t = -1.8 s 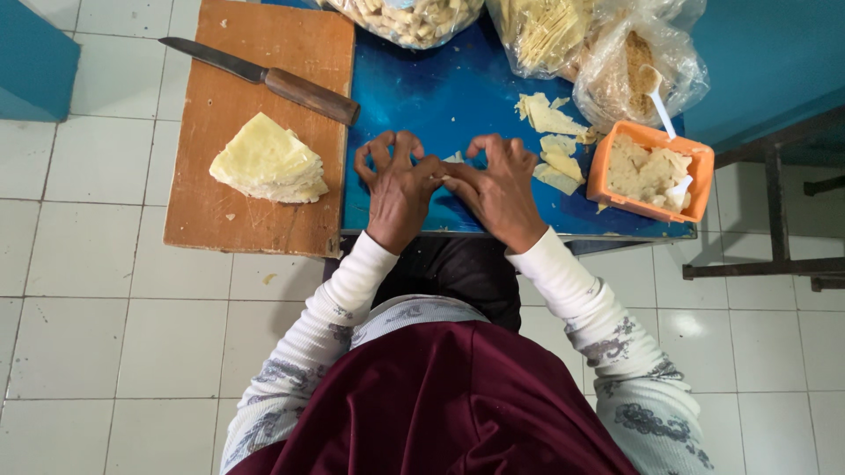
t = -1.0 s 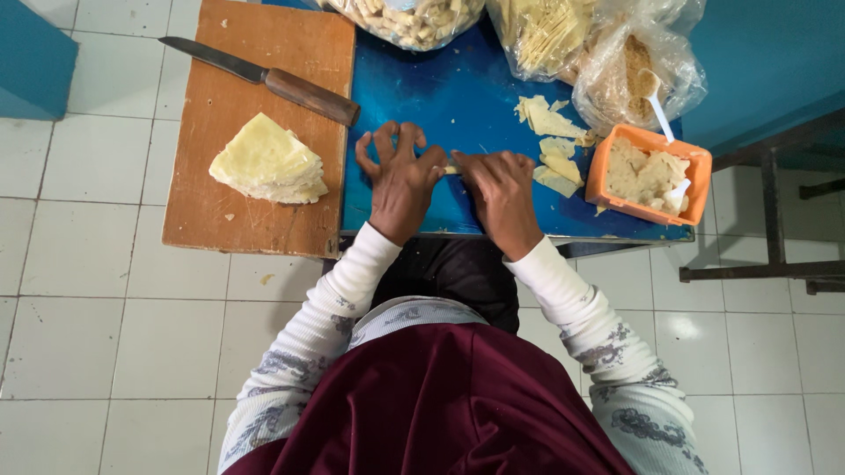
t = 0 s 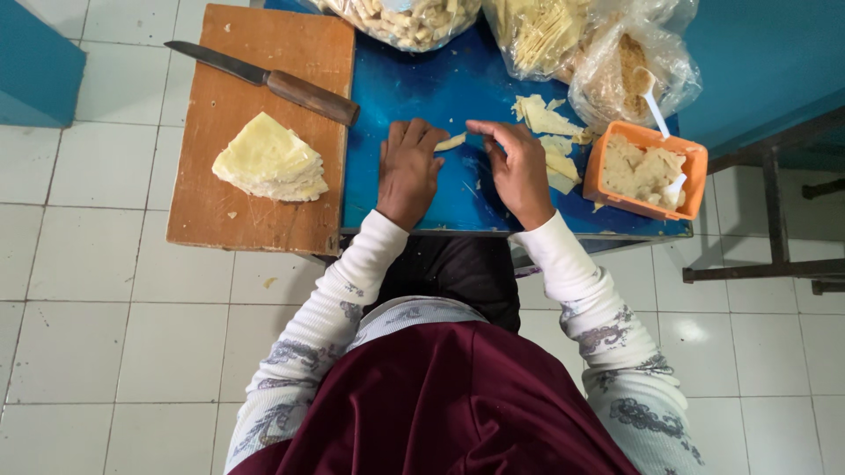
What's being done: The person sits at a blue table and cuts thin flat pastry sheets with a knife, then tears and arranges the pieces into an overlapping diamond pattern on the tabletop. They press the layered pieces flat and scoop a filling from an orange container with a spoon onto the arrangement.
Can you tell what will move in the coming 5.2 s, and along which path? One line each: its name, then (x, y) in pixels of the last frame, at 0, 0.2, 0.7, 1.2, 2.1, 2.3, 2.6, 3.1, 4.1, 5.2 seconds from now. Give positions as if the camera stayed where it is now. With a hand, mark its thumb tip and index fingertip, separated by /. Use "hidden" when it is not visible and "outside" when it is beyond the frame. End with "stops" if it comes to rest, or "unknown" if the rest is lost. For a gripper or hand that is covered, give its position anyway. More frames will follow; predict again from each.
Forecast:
knife with wooden handle: (268, 79) (268, 79) (268, 79) (268, 79) (285, 76) (404, 91) (491, 213) (474, 226) (290, 57) (264, 49)
small rolled pastry: (448, 144) (452, 141) (450, 144) (454, 160) (435, 177) (431, 180) (430, 181) (427, 181) (383, 198) hidden
left hand: (444, 162)/(447, 134) (456, 155)/(455, 132) (453, 146)/(452, 139) (462, 166)/(459, 152) (435, 183)/(431, 167) (441, 189)/(434, 170) (438, 187)/(434, 176) (436, 180)/(431, 174) (381, 198)/(384, 189) (184, 163)/(182, 132)
right hand: (487, 142)/(471, 117) (490, 144)/(474, 123) (470, 145)/(471, 132) (489, 141)/(481, 124) (318, 99)/(304, 58) (444, 148)/(452, 101) (500, 252)/(507, 215) (489, 270)/(485, 234) (326, 99)/(304, 48) (309, 19)/(325, 1)

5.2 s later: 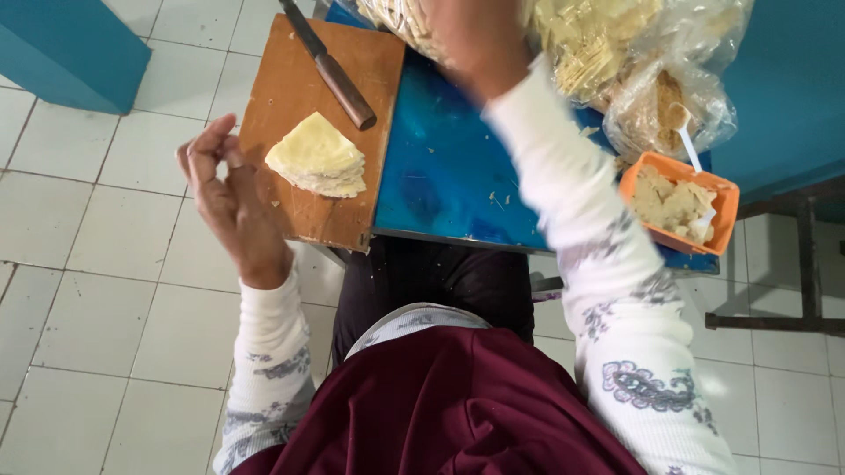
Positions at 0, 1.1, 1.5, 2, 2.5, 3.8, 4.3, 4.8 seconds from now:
small stack of pastry sheets: hidden (413, 149) (461, 184) (460, 185) (439, 176) (477, 197) (486, 192) (487, 191)
thin pastry sheet: hidden hidden hidden (484, 168) (500, 138) (497, 142) stops
left hand: (237, 152)/(239, 124) (401, 187)/(391, 177) (451, 181)/(457, 177) (456, 180)/(459, 177) (429, 171)/(428, 168) (484, 193)/(488, 168) (487, 195)/(484, 177) (486, 194)/(479, 183)
right hand: (364, 34)/(381, 19) (430, 165)/(432, 160) (478, 188)/(480, 182) (495, 179)/(493, 183) (518, 165)/(502, 145) (566, 101)/(549, 73) (499, 147)/(502, 86) (538, 154)/(502, 129)

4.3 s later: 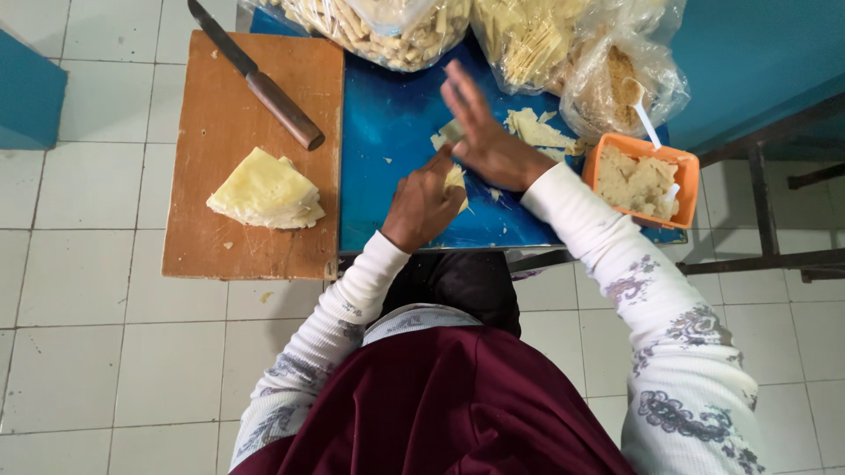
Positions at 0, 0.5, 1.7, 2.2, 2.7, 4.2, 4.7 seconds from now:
small stack of pastry sheets: (453, 186) (454, 185) (440, 182) (424, 189) (420, 179) (449, 178) (444, 181)
thin pastry sheet: hidden hidden hidden (502, 119) (463, 140) stops
left hand: (454, 189)/(449, 171) (453, 189)/(444, 178) (447, 172)/(437, 175) (418, 177)/(417, 176) (402, 173)/(412, 166) (430, 173)/(446, 167) (449, 185)/(441, 179)
right hand: (459, 140)/(453, 76) (500, 139)/(460, 119) (451, 194)/(468, 186) (504, 127)/(498, 122) (482, 170)/(464, 151) (480, 168)/(491, 142) (462, 180)/(461, 178)

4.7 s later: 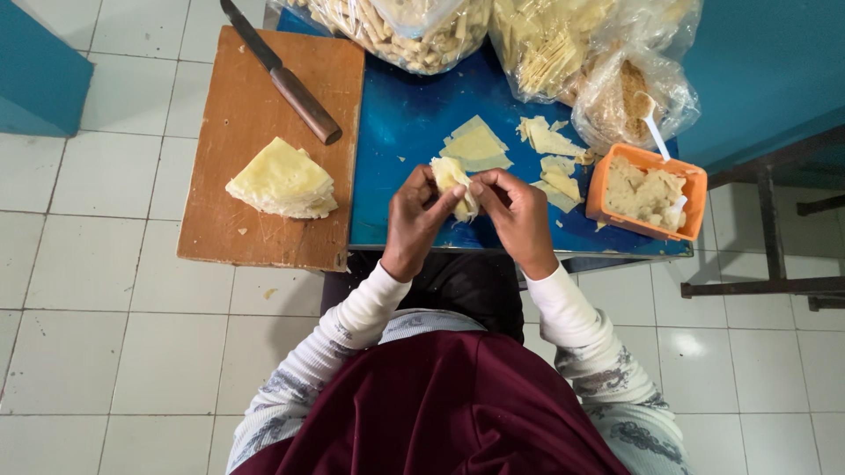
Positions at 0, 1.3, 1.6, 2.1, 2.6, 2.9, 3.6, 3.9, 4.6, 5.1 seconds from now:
small stack of pastry sheets: (454, 185) (426, 188) (417, 189) (421, 186) (446, 178) (444, 183) (426, 198) (426, 195) (443, 188) (425, 194)
thin pastry sheet: hidden (499, 155) (477, 148) (474, 155) (475, 154) (475, 154) (475, 154) hidden hidden hidden
thin pastry sheet: hidden hidden hidden hidden hidden hidden (512, 127) (472, 162) stops
left hand: (459, 188)/(451, 182) (415, 181)/(417, 184) (406, 181)/(406, 185) (397, 177)/(412, 180) (426, 177)/(441, 171) (440, 187)/(444, 181) (422, 191)/(419, 189) (421, 188)/(416, 187) (442, 190)/(441, 177) (425, 191)/(422, 186)
right hand: (471, 184)/(471, 182) (518, 146)/(515, 148) (486, 166)/(480, 160) (491, 181)/(476, 163) (478, 185)/(493, 154) (454, 196)/(461, 187) (508, 146)/(505, 139) (481, 189)/(471, 179) (457, 194)/(465, 187) (511, 145)/(513, 144)

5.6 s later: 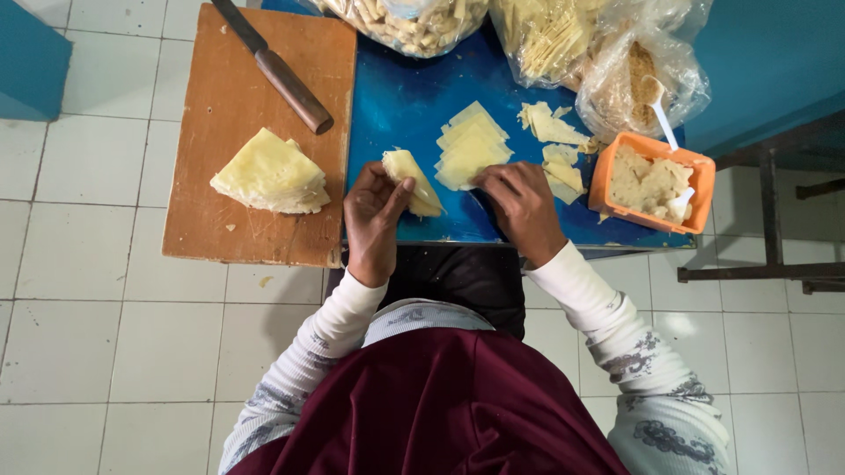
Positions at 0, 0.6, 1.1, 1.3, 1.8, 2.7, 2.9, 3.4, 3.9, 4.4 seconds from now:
small stack of pastry sheets: (412, 182) (443, 193) (418, 191) (415, 189) (428, 182) (428, 184) (416, 184) (422, 187) (444, 191) (439, 188)
thin pastry sheet: hidden hidden (484, 143) (469, 168) (472, 180) (472, 180) hidden hidden hidden hidden
thin pastry sheet: hidden hidden hidden hidden hidden (492, 160) (470, 176) (472, 171) (472, 171) hidden
left hand: (410, 179)/(403, 173) (448, 183)/(429, 184) (410, 177)/(406, 183) (399, 174)/(401, 182) (405, 172)/(414, 178) (410, 177)/(407, 184) (399, 176)/(395, 184) (400, 175)/(404, 180) (431, 176)/(436, 181) (447, 187)/(435, 177)
right hand: (488, 189)/(479, 184) (452, 197)/(462, 191) (495, 150)/(493, 143) (479, 184)/(471, 175) (480, 195)/(475, 175) (517, 150)/(512, 148) (488, 177)/(480, 167) (480, 218)/(462, 194) (460, 187)/(460, 179) (499, 175)/(495, 174)

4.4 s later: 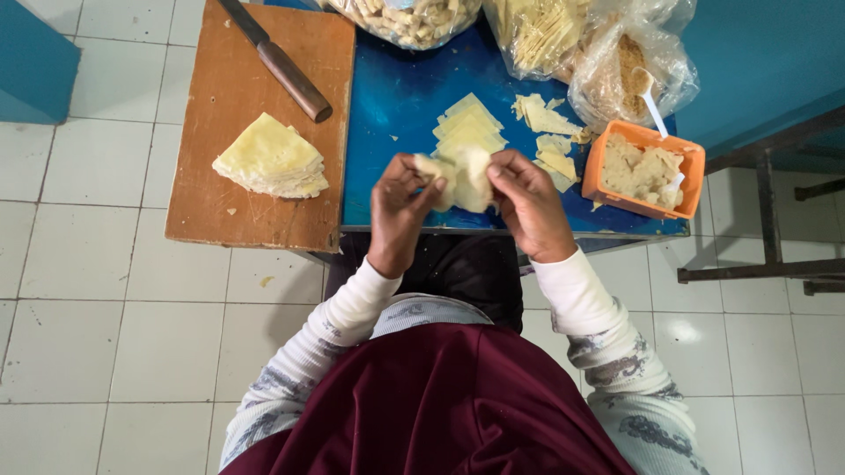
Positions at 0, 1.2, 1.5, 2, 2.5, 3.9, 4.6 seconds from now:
small stack of pastry sheets: (436, 179) (445, 186) (453, 191) (464, 208) stops
left hand: (443, 179)/(432, 169) (445, 182)/(423, 143) (452, 190)/(425, 142) (453, 205)/(446, 149) (465, 228)/(469, 198) (461, 238)/(462, 210) (461, 238)/(461, 212)
right hand: (495, 168)/(492, 167) (463, 194)/(467, 177) (474, 194)/(473, 192) (476, 203)/(483, 193) (495, 197)/(502, 168) (630, 219)/(643, 204) (624, 213)/(646, 200)

